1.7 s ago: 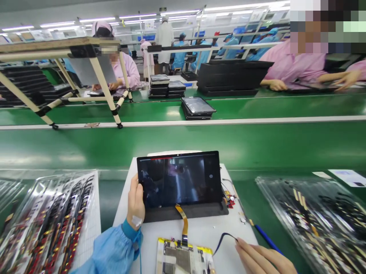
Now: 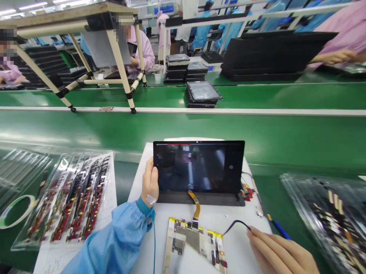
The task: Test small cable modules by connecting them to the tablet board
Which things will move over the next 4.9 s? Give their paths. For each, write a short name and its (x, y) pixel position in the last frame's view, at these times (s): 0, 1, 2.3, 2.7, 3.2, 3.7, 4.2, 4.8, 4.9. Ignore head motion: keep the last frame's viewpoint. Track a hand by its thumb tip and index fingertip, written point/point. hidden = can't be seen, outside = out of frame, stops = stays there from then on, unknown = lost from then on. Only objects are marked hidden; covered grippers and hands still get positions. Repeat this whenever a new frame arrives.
white foam block: (193, 263) outside (134, 218) (142, 223) (154, 231) (169, 241) (170, 242) (167, 235) (161, 232)
thin black flex cable module: (233, 224) (218, 229) stops
left hand: (155, 165)/(157, 154) (187, 243)/(196, 220) (122, 234)/(120, 216) unknown
right hand: (258, 241)/(254, 234) (222, 217)/(217, 204) (229, 182)/(244, 164) (224, 168)/(238, 149) (234, 209)/(228, 193) (227, 208)/(228, 188) (222, 214)/(219, 194) (232, 213)/(233, 198) (236, 212)/(235, 198)

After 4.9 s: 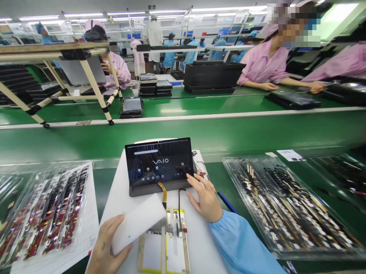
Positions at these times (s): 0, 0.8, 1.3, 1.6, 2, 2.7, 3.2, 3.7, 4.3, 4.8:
white foam block: (139, 222) (112, 221) (112, 221) (112, 221) (112, 221) (112, 221) (112, 221) (112, 221) (115, 220) (168, 247)
thin black flex cable module: (179, 205) (180, 206) (180, 205) (185, 207) (201, 223) (183, 207) stops
left hand: (125, 236)/(123, 217) (170, 231)/(175, 238) (171, 229)/(176, 233) (168, 229)/(171, 239) (169, 236)/(176, 237) (170, 237)/(177, 233) (172, 240)/(181, 233) (173, 241)/(180, 231) (115, 230)/(113, 207) (163, 252)/(167, 220)
right hand: (190, 190)/(187, 179) (191, 229)/(182, 226) (186, 229)/(182, 230) (197, 234)/(189, 228) (199, 252)/(195, 241) (186, 233)/(183, 230) (186, 233)/(181, 230) (185, 231)/(181, 228) (193, 240)/(187, 228) (169, 187)/(157, 179)

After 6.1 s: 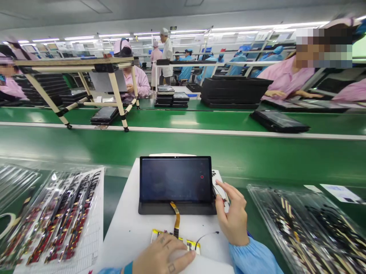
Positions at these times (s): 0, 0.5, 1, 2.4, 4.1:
white foam block: (205, 266) (210, 265) (212, 268) outside hidden
thin black flex cable module: (200, 239) (200, 239) (200, 239) (209, 232) (204, 231)
left hand: (184, 267)/(195, 254) (180, 255)/(192, 250) (180, 257)/(193, 253) (182, 271)/(195, 261) (136, 188)/(138, 176)
right hand: (219, 196)/(220, 182) (207, 183)/(209, 168) (219, 193)/(213, 185) (228, 236)/(218, 228) (233, 245)/(223, 232)

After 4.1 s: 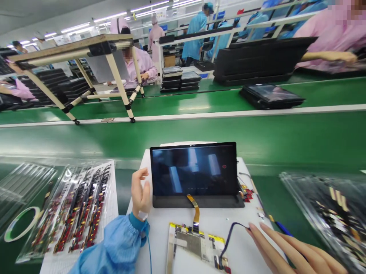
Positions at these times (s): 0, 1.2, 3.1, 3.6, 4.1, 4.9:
thin black flex cable module: (231, 228) (232, 229) hidden hidden (224, 226) (217, 230)
left hand: (147, 181)/(148, 169) (231, 224)/(238, 229) (154, 177)/(155, 164) (156, 178)/(155, 164) (155, 177)/(154, 164) (182, 261)/(196, 246)
right hand: (266, 242)/(252, 229) (261, 237)/(261, 236) unknown

